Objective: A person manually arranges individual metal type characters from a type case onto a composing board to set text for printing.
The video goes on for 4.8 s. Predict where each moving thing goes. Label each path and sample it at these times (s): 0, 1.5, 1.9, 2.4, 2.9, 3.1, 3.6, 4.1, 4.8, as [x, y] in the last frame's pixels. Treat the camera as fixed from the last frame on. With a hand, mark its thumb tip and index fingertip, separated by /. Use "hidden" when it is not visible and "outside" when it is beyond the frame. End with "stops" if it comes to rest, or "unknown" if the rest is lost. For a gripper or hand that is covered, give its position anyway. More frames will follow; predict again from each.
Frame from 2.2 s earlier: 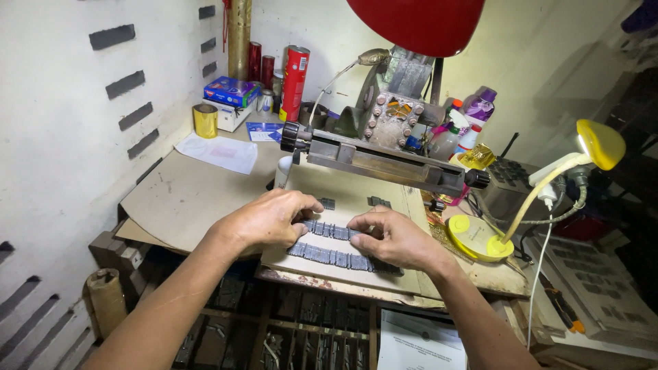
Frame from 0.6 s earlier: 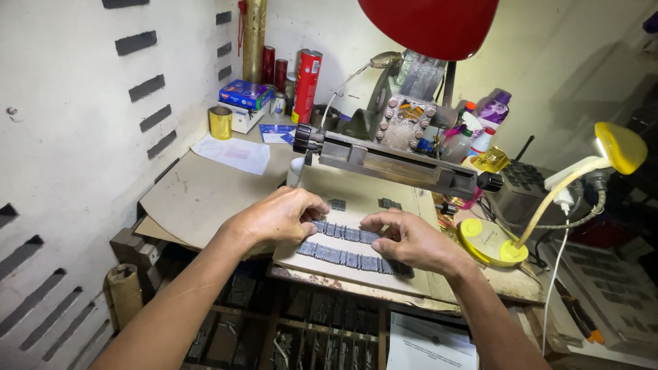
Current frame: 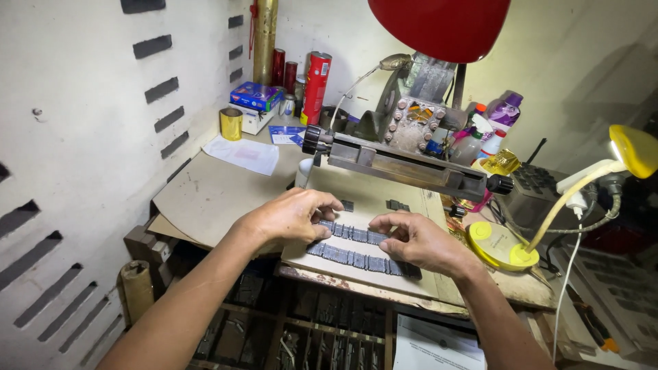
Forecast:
left hand: [326, 233]/[338, 213] [329, 226]/[340, 212] [316, 231]/[334, 210] [321, 233]/[337, 213] [329, 233]/[345, 212] [333, 236]/[343, 217] [341, 242]/[337, 223] [339, 239]/[336, 223] [337, 237]/[341, 226]

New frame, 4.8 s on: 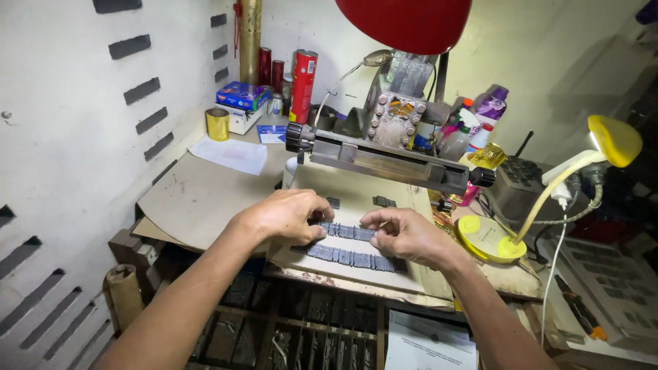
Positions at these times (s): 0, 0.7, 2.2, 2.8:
left hand: [323, 233]/[328, 223] [334, 231]/[338, 222] [331, 238]/[333, 208] [299, 223]/[317, 197]
right hand: [377, 246]/[364, 230] [374, 245]/[362, 229] [352, 241]/[353, 237] [373, 229]/[360, 216]

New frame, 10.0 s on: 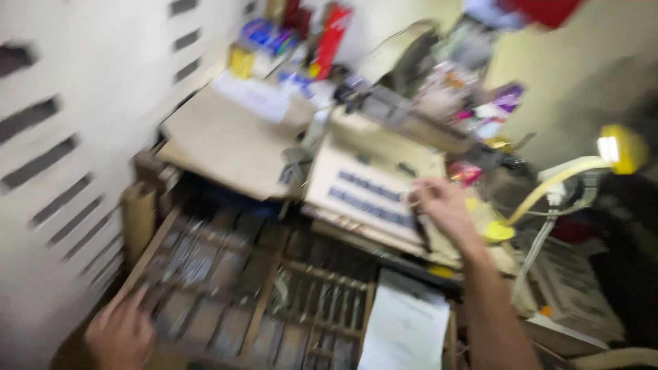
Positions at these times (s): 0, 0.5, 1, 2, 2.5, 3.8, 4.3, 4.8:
left hand: [141, 315]/[144, 288] [135, 317]/[139, 288] [132, 317]/[139, 292] [133, 318]/[141, 293] [176, 311]/[178, 289] outside outside/[230, 358] outside/[232, 355]
right hand: [422, 189]/[413, 188] [250, 271]/[248, 271] [199, 222]/[203, 214] [193, 214]/[195, 217] [263, 286]/[260, 280] [260, 345]/[261, 340] [280, 345]/[270, 348] [265, 338]/[259, 332]

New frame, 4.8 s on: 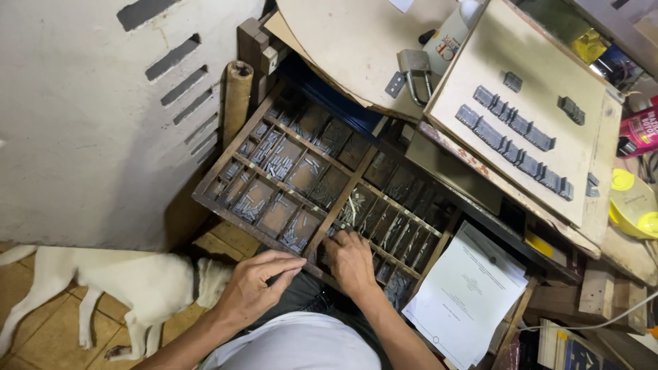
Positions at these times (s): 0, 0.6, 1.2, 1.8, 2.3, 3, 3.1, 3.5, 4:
small bunch of metal type pieces: hidden [304, 259] [315, 267] [325, 266] [325, 264] [325, 262] [327, 263] [336, 269] [326, 248]
small metal type piece: hidden hidden [354, 262] [329, 265] hidden hidden hidden hidden hidden
left hand: [299, 272]/[307, 260] [309, 270]/[308, 242] [316, 274]/[324, 261] [319, 275]/[324, 250] [309, 251]/[317, 245] [321, 273]/[329, 250] [326, 273]/[332, 251] [335, 275]/[339, 248] [328, 257]/[330, 233]
right hand: [333, 252]/[328, 245] [320, 259]/[327, 243] [362, 263]/[357, 255] [333, 270]/[321, 261] [382, 262]/[378, 254] [393, 237]/[388, 228] [385, 233]/[388, 222] [382, 237]/[387, 227] [384, 239]/[387, 230]

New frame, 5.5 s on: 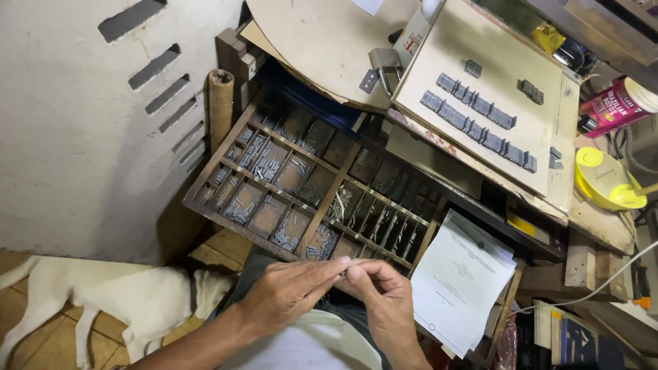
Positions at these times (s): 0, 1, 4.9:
left hand: [336, 280]/[344, 258] [323, 266]/[330, 262] unknown
right hand: [352, 271]/[345, 270] [370, 277]/[366, 284] [377, 277]/[372, 281]

